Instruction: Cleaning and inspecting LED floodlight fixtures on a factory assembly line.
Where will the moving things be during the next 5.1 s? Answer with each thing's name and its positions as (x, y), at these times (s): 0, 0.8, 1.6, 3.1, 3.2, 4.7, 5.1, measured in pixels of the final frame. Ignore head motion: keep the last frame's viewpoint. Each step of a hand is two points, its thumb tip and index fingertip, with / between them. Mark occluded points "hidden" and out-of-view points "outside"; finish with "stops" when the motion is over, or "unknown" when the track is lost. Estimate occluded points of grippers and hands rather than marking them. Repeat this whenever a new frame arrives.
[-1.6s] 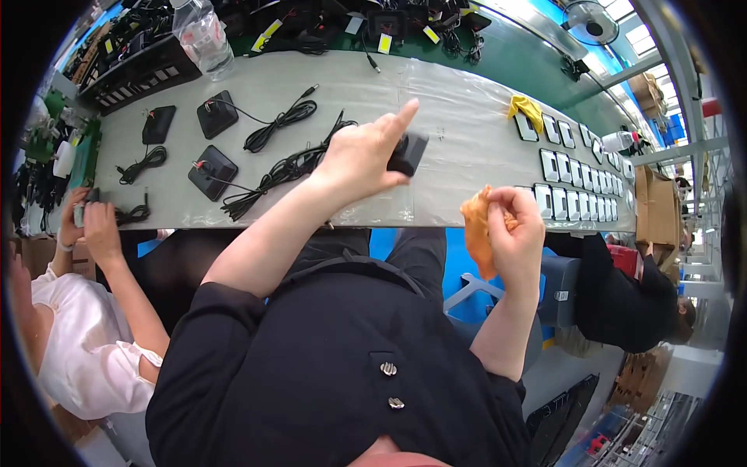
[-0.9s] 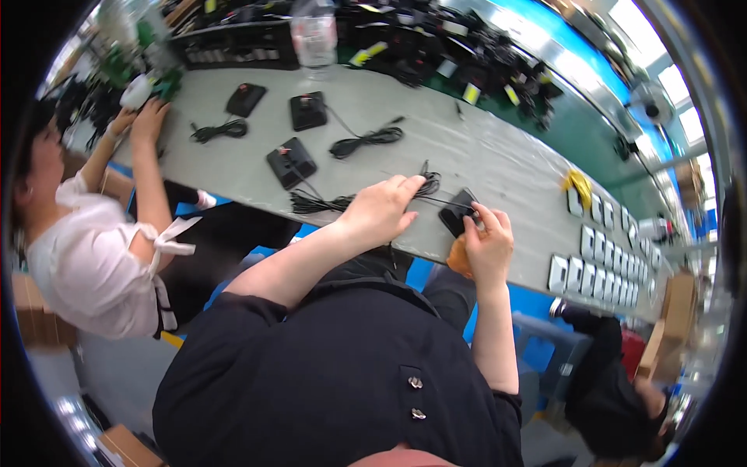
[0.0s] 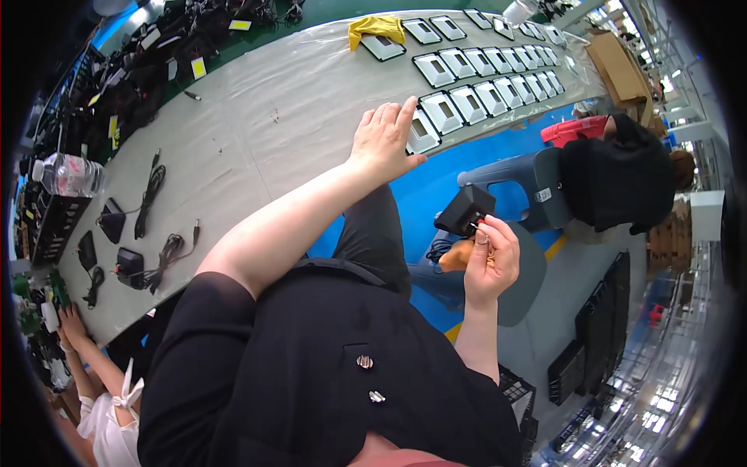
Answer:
orange cleaning cloth: (456, 256) (319, 182) (304, 182) (250, 196) (241, 198) (288, 188) (276, 186)
black LED floodlight with cable: (465, 211) (247, 167) (253, 165) (159, 217) (154, 220) (89, 262) (89, 262)
silver reflector cover: (420, 132) (261, 167) hidden hidden hidden hidden hidden
left hand: (420, 160)/(411, 99) (280, 189)/(243, 126) (279, 185)/(257, 136) (184, 222)/(157, 198) (177, 227)/(150, 203) (60, 171)/(56, 171) unknown
right hand: (477, 230)/(480, 226) (294, 143)/(288, 142) (280, 144)/(277, 141) (209, 184)/(187, 161) (200, 185)/(177, 165) (280, 147)/(277, 146) (271, 149)/(266, 149)

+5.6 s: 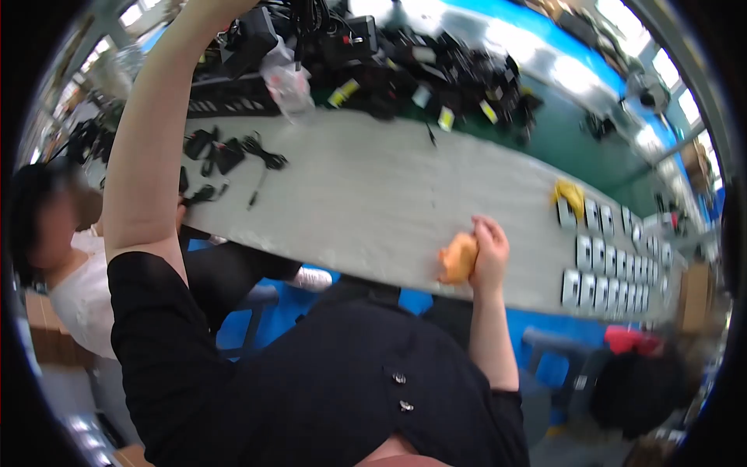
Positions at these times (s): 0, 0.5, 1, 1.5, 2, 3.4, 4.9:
orange cleaning cloth: (458, 258) (500, 305) (439, 263) (457, 288) (488, 219) (463, 226) (471, 205)
black LED floodlight with cable: (247, 42) (387, 178) (349, 177) (349, 177) (349, 177) (349, 177) (338, 100)
black LED floodlight with cable: (350, 41) (440, 227) stops
clear plastic bottle: (287, 82) (287, 82) (287, 82) (294, 70) (406, 150) (307, 93) (275, 85)
left hand: outside (424, 140)/(415, 120) (326, 142)/(299, 94) (313, 93)/(281, 73) (365, 160)/(396, 122) (324, 125)/(302, 96) (290, 83)/(342, 79)
right hand: (479, 224)/(472, 218) (528, 273)/(516, 260) (457, 242)/(446, 219) (485, 275)/(469, 243) (504, 206)/(512, 186) (488, 212)/(490, 191) (491, 185)/(473, 166)

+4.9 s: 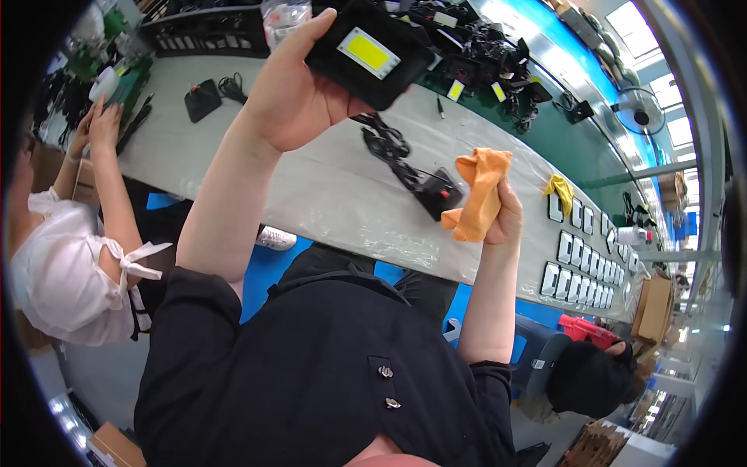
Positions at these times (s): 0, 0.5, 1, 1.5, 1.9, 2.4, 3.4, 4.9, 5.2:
orange cleaning cloth: (479, 193) (446, 222) (439, 212) (536, 203) (450, 168) (452, 195) (508, 243) (475, 360) (498, 392)
black LED floodlight with cable: (369, 53) (478, 35) (382, 55) (366, 77) (417, 177) (418, 178) (421, 189) (492, 318) (520, 364)
black LED floodlight with cable: (438, 193) (409, 167) (387, 174) (442, 204) stops
left hand: (319, 19)/(382, 29) outside (351, 11)/(390, 24) (303, 27)/(379, 39) (414, 100)/(464, 150) (409, 105)/(448, 163) (382, 94)/(449, 152) (535, 264)/(514, 290) (539, 297)/(559, 258)
right hand: (504, 178)/(486, 153) (463, 205)/(451, 160) (434, 204)/(436, 172) (533, 188)/(544, 156) (441, 223)/(436, 194) (461, 224)/(455, 212) (522, 237)/(540, 213) (487, 318)/(497, 302) (513, 359)/(516, 352)

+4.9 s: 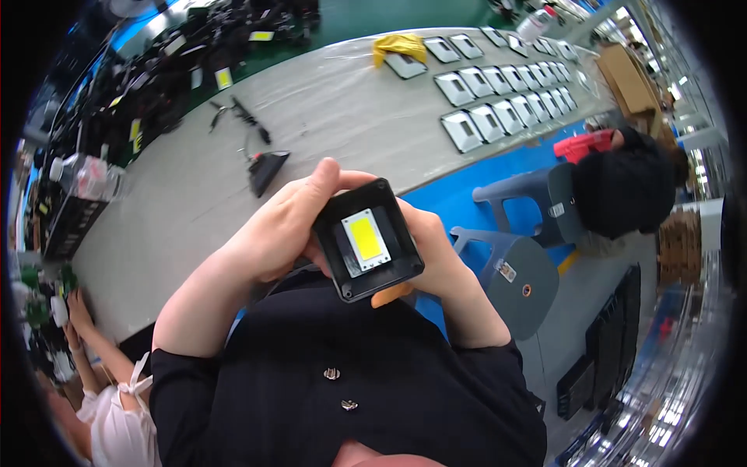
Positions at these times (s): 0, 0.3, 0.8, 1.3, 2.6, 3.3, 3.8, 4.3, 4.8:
orange cleaning cloth: (392, 294) (480, 298) (483, 281) (438, 256) (433, 175) (426, 174) (429, 199) (426, 197) (344, 176)
black LED floodlight with cable: (366, 239) (492, 245) (450, 232) (340, 226) (330, 144) (335, 147) (356, 144) (361, 146) (323, 194)
silver reflector cover: (462, 131) (462, 131) (422, 135) (338, 150) hidden hidden hidden hidden hidden
left hand: (331, 154)/(372, 190) (458, 160)/(444, 106) (417, 154)/(410, 103) (351, 257)/(373, 192) unknown
right hand: (371, 241)/(364, 218) (472, 250)/(470, 240) (455, 236)/(449, 215) (389, 224)/(374, 221) (368, 147)/(401, 155) (363, 149)/(396, 159) (393, 166)/(385, 137) (392, 163)/(386, 135) (298, 150)/(268, 122)

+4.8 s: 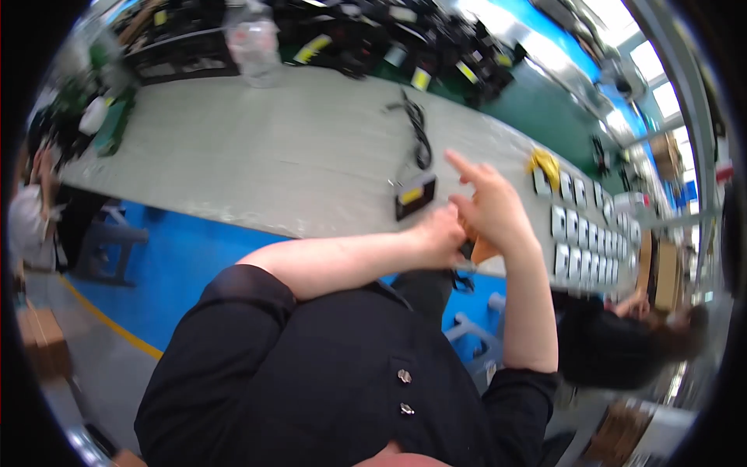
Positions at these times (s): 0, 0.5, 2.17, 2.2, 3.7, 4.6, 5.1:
orange cleaning cloth: (482, 246) (509, 198) (480, 192) (462, 194) (497, 256) (452, 290) (514, 338)
black LED floodlight with cable: (465, 248) (310, 161) (150, 110) stops
black LED floodlight with cable: (414, 196) (491, 153) (454, 203) (450, 193) (404, 188) (472, 216) (542, 312)
left hand: (457, 258)/(473, 233) (302, 181)/(297, 150) (446, 232)/(471, 163) (440, 233)/(467, 164) (401, 251)/(393, 115) (483, 251)/(474, 177) (546, 172)/(537, 170)
right hand: (464, 200)/(460, 162) (505, 154)/(506, 156) (458, 220)/(463, 208) (451, 227)/(454, 214) (506, 256)/(524, 232) (453, 252)/(467, 225) (526, 317)/(526, 315)

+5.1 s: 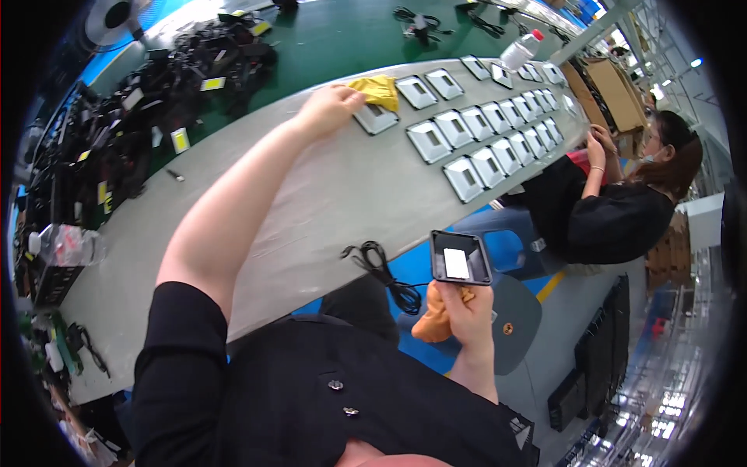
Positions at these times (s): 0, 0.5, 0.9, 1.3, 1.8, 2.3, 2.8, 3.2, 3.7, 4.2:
orange cleaning cloth: (437, 315) (442, 301) (395, 322) (326, 329) (273, 360) (222, 329) (214, 277) (210, 282) (214, 283) (229, 279)
black LED floodlight with cable: (460, 258) (460, 242) (406, 257) (287, 252) (216, 330) (195, 318) (189, 275) (189, 280) (193, 281) (193, 272)
silver reflector cover: (375, 117) (381, 112) (349, 131) (185, 274) (170, 292) (170, 292) (183, 288) hidden hidden hidden
yellow cloth: (373, 91) (356, 88) stops
left hand: (362, 94)/(358, 97) (387, 141)/(364, 97) (352, 152)/(326, 104) (211, 297)/(168, 253) (235, 351)/(195, 315) (211, 361)/(181, 282) (205, 300)/(147, 262) (209, 304)/(150, 262) (212, 304)/(175, 267) (196, 293)/(174, 265)
right hand: (438, 281)/(437, 278) (442, 270)/(446, 260) (391, 286)/(393, 260) (297, 284)/(294, 288) (244, 347)/(238, 326) (220, 321)/(187, 299) (199, 275)/(185, 258) (201, 282)/(186, 265) (201, 282)/(186, 265) (210, 265)/(184, 234)

